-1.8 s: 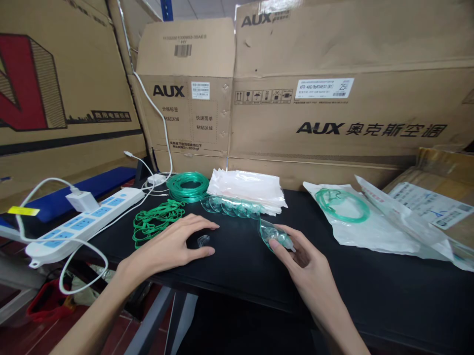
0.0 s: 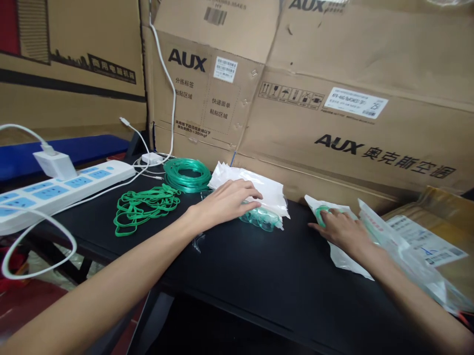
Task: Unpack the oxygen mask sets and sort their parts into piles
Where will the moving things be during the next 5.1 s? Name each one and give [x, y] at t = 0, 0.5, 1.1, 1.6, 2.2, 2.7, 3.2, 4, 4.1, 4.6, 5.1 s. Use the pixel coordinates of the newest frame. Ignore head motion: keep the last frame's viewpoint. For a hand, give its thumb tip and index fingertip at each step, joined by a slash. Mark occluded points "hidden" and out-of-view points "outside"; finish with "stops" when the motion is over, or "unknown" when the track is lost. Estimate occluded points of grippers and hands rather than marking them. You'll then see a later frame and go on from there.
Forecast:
white and clear packaging pouch: [342, 237] [350, 198] [253, 211] [251, 214] [281, 242] [260, 203] [253, 183] [256, 187] [256, 189] [253, 186] [262, 187]
coiled green oxygen tubing: [337, 222] [312, 216] [252, 201] [255, 203] [301, 230] [319, 251] [391, 272] [295, 274] [292, 275] [298, 277] [293, 272]
clear green oxygen mask: hidden hidden [223, 183] [227, 184] [268, 200] [273, 219] [346, 267] [267, 247] [267, 247] [267, 247] [280, 248]
green elastic strap: hidden hidden [230, 197] [237, 199] [281, 214] [281, 234] [326, 257] [246, 288] [246, 290] [246, 290] [261, 297]
left hand: [262, 203]/[263, 200] [340, 172]/[312, 174] [232, 196]/[235, 184] [235, 198]/[236, 187] [273, 201]/[272, 216] [233, 165]/[233, 176] [221, 161]/[211, 149] [250, 195]/[252, 188] [254, 197]/[256, 191] [266, 203]/[266, 196] [306, 209]/[296, 212]
right hand: [312, 220]/[320, 219] [354, 169]/[346, 172] [314, 253]/[298, 248] [310, 253]/[303, 247] [321, 250]/[304, 238] [346, 262]/[325, 249] [424, 289]/[404, 278] [323, 270]/[307, 256] [321, 270]/[311, 257] [305, 271]/[295, 276] [298, 266]/[295, 274]

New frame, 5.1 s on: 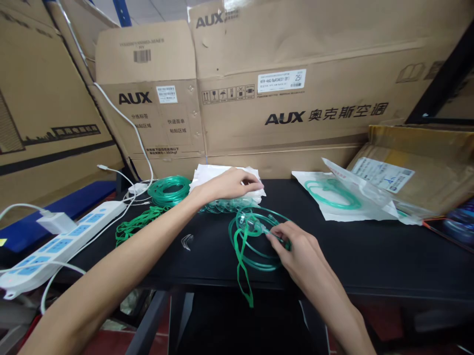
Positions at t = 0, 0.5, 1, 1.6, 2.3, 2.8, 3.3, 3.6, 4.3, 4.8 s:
coiled green oxygen tubing: [259, 238] [265, 239] [266, 239] [265, 243] [267, 241] [263, 243] [271, 255] [263, 220] [168, 187] [168, 187]
clear green oxygen mask: [250, 224] [263, 224] [253, 234] [216, 221] [211, 224] stops
green elastic strap: [243, 266] [256, 274] [245, 269] [222, 272] [212, 290] stops
left hand: [262, 186]/[260, 190] [272, 219]/[250, 224] [273, 229]/[261, 237] [231, 219]/[230, 223] [261, 243]/[260, 235] [254, 249]/[261, 251] [285, 295]/[286, 289] [276, 221]/[266, 228] [179, 192]/[174, 192] [183, 193]/[184, 186]
right hand: [270, 233]/[270, 240] [280, 226]/[282, 231] [269, 232]/[270, 235] [291, 226]/[286, 236] [288, 227]/[281, 230] [292, 225]/[288, 231] [301, 221]/[299, 229] [330, 211]/[324, 224] [293, 220]/[296, 234] [267, 228]/[270, 245]

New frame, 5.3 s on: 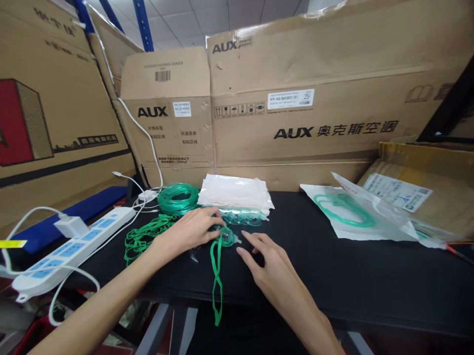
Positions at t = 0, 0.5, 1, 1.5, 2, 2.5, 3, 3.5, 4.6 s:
clear green oxygen mask: [226, 237] [265, 232] [265, 236] [264, 240] [267, 236] [264, 236] [275, 233] [266, 237] [280, 234]
green elastic strap: [216, 278] [266, 274] [257, 278] [248, 286] [266, 288] [254, 289] [240, 280] [240, 284] [144, 230]
left hand: [222, 231]/[226, 227] [259, 221]/[259, 218] [267, 240]/[263, 250] [268, 238]/[263, 248] [264, 232]/[262, 247] [262, 240]/[261, 247] [263, 247]/[260, 252] [266, 240]/[264, 241] [160, 207]/[151, 210]
right hand: [242, 245]/[240, 229] [272, 232]/[267, 220] [278, 235]/[273, 222] [274, 239]/[270, 223] [274, 238]/[276, 218] [267, 247]/[270, 219] [278, 241]/[283, 214] [271, 246]/[275, 219] [279, 239]/[288, 213]

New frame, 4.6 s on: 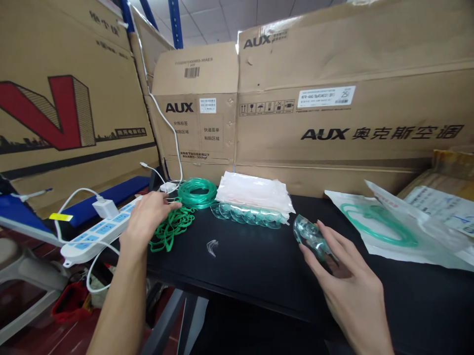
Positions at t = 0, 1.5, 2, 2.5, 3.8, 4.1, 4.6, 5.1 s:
clear green oxygen mask: [313, 240] [285, 246] [289, 253] [299, 253] [303, 260] [297, 265] [297, 256] [298, 257]
small metal nose clip: hidden [282, 244] [284, 249] [295, 243] [299, 246] [289, 251] [279, 245] [258, 226]
left hand: [182, 199]/[173, 201] [282, 232]/[279, 249] [285, 250]/[283, 248] [289, 241]/[286, 233] [299, 249]/[296, 250] [295, 256]/[304, 251] [285, 258]/[294, 243] [263, 231]/[267, 224]
right hand: [305, 245]/[318, 219] [290, 245]/[288, 231] [288, 251]/[288, 242] [295, 244]/[295, 231] [301, 247]/[296, 239] [292, 247]/[286, 245] [290, 258]/[289, 241] [295, 257]/[291, 245]

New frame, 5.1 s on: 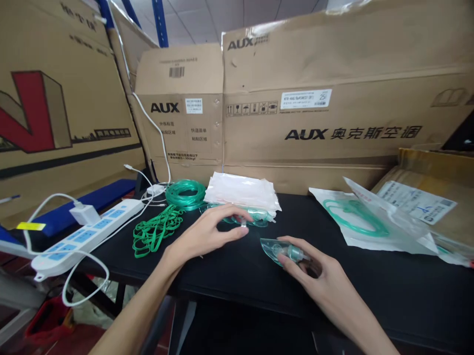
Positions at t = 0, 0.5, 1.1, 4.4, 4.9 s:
clear green oxygen mask: [282, 253] [288, 251] [289, 212] [270, 217] [270, 217]
small metal nose clip: [243, 225] [202, 248] stops
left hand: [248, 230]/[252, 223] [208, 255]/[213, 244] [253, 214]/[256, 206] [317, 302]/[319, 308] [318, 307]/[321, 314]
right hand: [279, 253]/[276, 242] [284, 250]/[280, 239] [286, 215]/[283, 204] unknown

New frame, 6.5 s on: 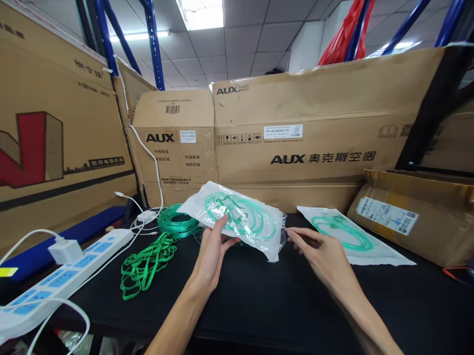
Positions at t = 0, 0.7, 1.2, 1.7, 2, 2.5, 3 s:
white and clear packaging pouch: [237, 218] [258, 231] [218, 206] [238, 212] [237, 211] [233, 215] [238, 213]
green oxygen mask with tubing and strap: [238, 215] [260, 227] [326, 229] [332, 246] [291, 273] [265, 285] [266, 276]
left hand: [227, 214]/[230, 212] [247, 224]/[251, 227] [209, 207]/[210, 209] [222, 209]/[221, 221] [236, 208]/[234, 204] [254, 216]/[250, 211] [262, 267]/[260, 258]
right hand: [288, 230]/[284, 231] [276, 232]/[271, 236] [344, 210]/[337, 219] [353, 220]/[337, 226] [301, 242]/[292, 251] [276, 263]/[290, 288] [282, 262]/[282, 262]

